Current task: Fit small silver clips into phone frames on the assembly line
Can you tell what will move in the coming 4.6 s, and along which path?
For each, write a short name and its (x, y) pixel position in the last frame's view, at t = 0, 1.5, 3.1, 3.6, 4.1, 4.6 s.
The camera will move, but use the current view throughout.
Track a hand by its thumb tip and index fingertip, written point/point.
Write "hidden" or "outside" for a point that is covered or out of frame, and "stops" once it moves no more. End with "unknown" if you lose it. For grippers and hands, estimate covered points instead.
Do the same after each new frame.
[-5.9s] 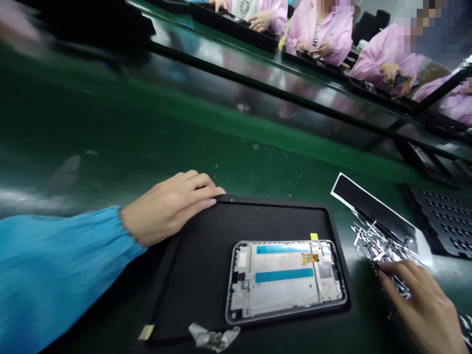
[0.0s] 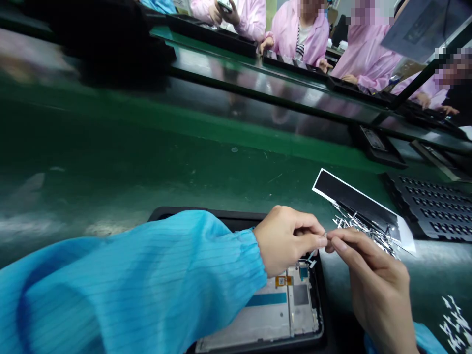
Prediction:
left hand: (328, 241)/(328, 250) (324, 251)/(325, 258) (323, 250)/(321, 251) (285, 257)/(284, 269) (290, 254)/(282, 272) (289, 261)/(283, 273)
right hand: (337, 249)/(332, 237) (344, 255)/(335, 254) (360, 281)/(351, 260) (321, 265)/(321, 267) (322, 297)/(311, 287) (308, 304)/(298, 302)

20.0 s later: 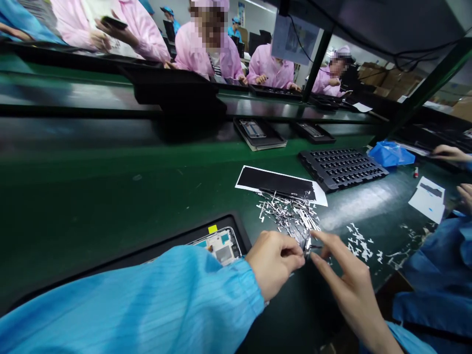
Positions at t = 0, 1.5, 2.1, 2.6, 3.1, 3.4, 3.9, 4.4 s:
black tray with phone frame: (159, 290) (159, 290) (150, 320) (170, 298) stops
small silver clip: (308, 247) (284, 267) (254, 279) (225, 289) (227, 330) (207, 300) (213, 268) hidden
left hand: (303, 260)/(302, 269) (290, 261)/(287, 270) (243, 289)/(237, 315) (215, 294)/(218, 309) (216, 335)/outside (199, 301)/(196, 306) (207, 279)/(206, 289) (189, 240)/(195, 247)
right hand: (318, 259)/(313, 236) (295, 275)/(290, 284) (261, 326)/(250, 289) (240, 291)/(234, 302) (222, 331)/(228, 343) (353, 252)/(355, 257) (331, 253)/(327, 241) (240, 252)/(231, 243)

